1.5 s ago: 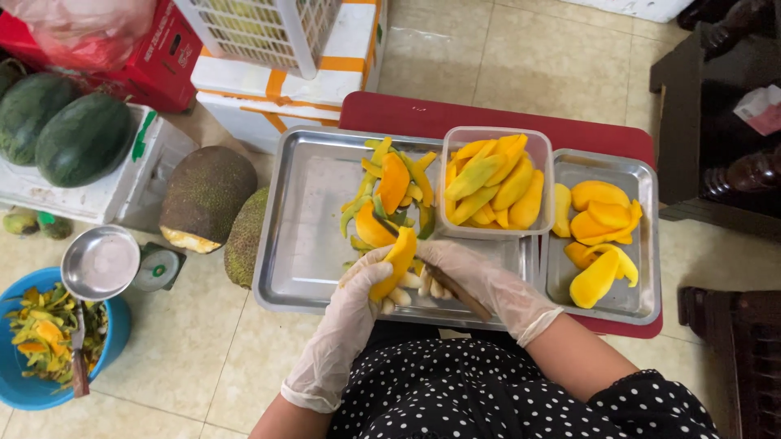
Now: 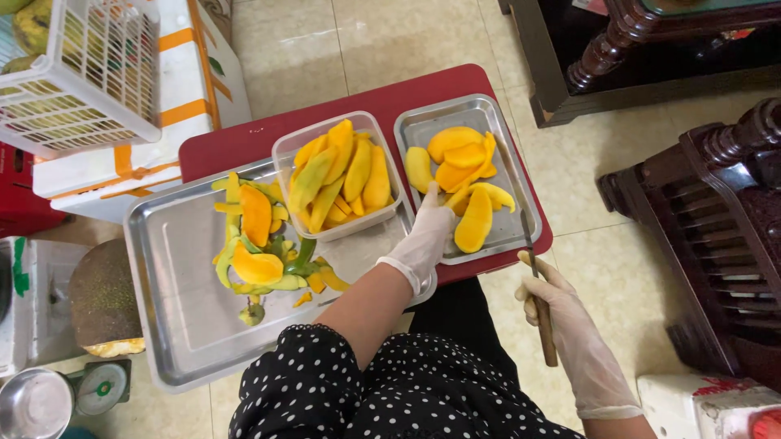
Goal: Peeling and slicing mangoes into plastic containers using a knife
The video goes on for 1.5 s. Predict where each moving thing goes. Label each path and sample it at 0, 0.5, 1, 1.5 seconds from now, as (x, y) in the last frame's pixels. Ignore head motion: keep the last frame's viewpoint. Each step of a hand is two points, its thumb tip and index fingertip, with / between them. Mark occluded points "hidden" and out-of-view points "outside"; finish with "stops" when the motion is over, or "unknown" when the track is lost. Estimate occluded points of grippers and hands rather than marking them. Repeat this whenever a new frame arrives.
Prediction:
wooden-handled knife: (538, 293) (514, 255) (503, 246) (500, 231)
broad yellow mango slice: (473, 221) (479, 217) (479, 220) (489, 204)
left hand: (464, 219)/(438, 181) (468, 193)/(459, 202) (471, 212)/(458, 204) (479, 228)/(473, 198)
right hand: (523, 280)/(523, 254) (497, 229)/(520, 207) (487, 234)/(509, 211) (476, 229)/(495, 185)

